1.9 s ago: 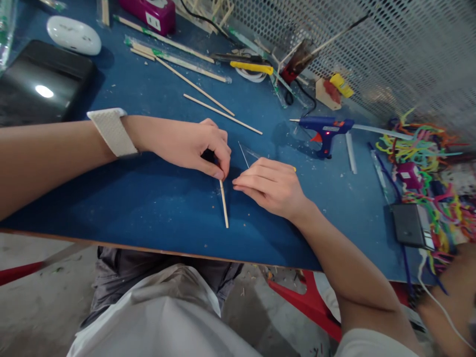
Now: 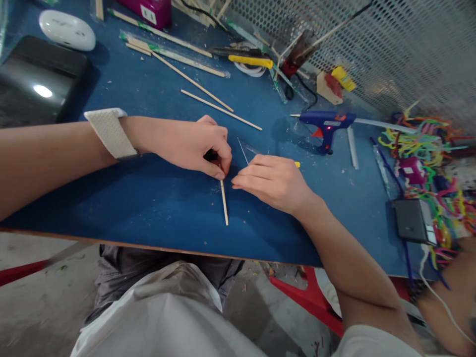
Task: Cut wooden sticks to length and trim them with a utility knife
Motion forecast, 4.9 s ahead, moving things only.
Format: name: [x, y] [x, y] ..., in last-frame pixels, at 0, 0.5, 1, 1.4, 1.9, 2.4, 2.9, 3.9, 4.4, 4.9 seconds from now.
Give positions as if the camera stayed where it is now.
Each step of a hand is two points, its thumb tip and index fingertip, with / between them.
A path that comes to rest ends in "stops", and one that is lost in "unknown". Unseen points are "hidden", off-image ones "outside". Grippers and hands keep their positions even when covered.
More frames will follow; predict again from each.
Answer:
yellow utility knife: [262, 174] [264, 174] [265, 174] [260, 180] [259, 181] [258, 181] [259, 180] [258, 181] [255, 180] [258, 179]

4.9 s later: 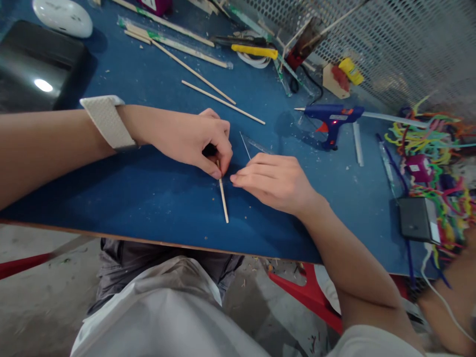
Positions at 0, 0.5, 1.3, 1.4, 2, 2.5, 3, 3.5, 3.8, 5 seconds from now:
right hand: [236, 181]/[231, 184] [241, 178]/[232, 182] [239, 180]/[235, 183] [238, 179]/[236, 183] [237, 175]/[235, 174] [237, 178]/[233, 175] [236, 178]/[234, 177] [237, 179]/[233, 177] [235, 179]/[232, 177] [232, 179]/[234, 181]

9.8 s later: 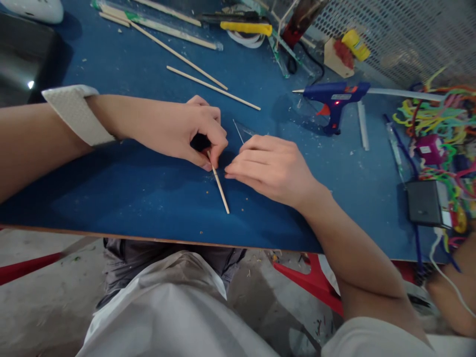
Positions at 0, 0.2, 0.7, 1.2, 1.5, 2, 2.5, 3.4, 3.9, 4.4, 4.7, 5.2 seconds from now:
left hand: [225, 173]/[207, 169] [226, 172]/[206, 168] [225, 171]/[206, 168] [225, 171]/[204, 167] [223, 175]/[204, 166] [220, 172]/[204, 165] [220, 170]/[205, 167] [222, 172]/[211, 168] [223, 169]/[216, 165] [227, 171]/[210, 167] stops
right hand: [229, 168]/[227, 170] [228, 168]/[225, 170] [226, 168]/[225, 168] [227, 168]/[225, 169] [228, 167]/[227, 168] [227, 167]/[228, 168] [227, 167]/[229, 170] [233, 165]/[235, 167] [233, 168]/[236, 168] [221, 170]/[229, 173] stops

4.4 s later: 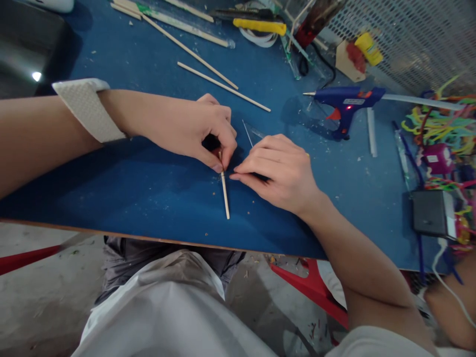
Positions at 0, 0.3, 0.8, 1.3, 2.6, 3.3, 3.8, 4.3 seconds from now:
yellow utility knife: [266, 172] [264, 173] [263, 171] [264, 167] [265, 167] [266, 165] [261, 163] hidden

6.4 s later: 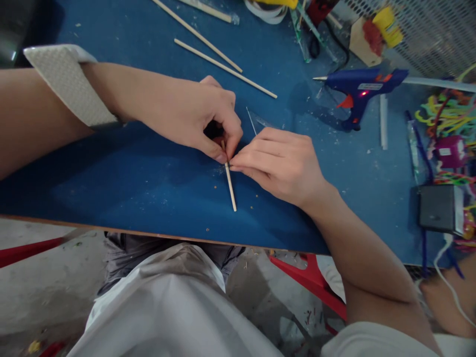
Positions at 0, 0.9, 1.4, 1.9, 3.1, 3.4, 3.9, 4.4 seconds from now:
yellow utility knife: [266, 160] [273, 150] [275, 148] [276, 146] [275, 150] [268, 155] hidden hidden
left hand: [230, 159]/[222, 161] [242, 161]/[221, 161] [242, 159]/[224, 160] [242, 158]/[227, 159] [236, 157]/[224, 161] stops
right hand: [231, 165]/[227, 166] [244, 157]/[237, 161] [241, 158]/[238, 160] [242, 160]/[241, 160] [242, 161]/[238, 165] [230, 164]/[227, 170] [244, 163]/[238, 162] [241, 166]/[238, 164]

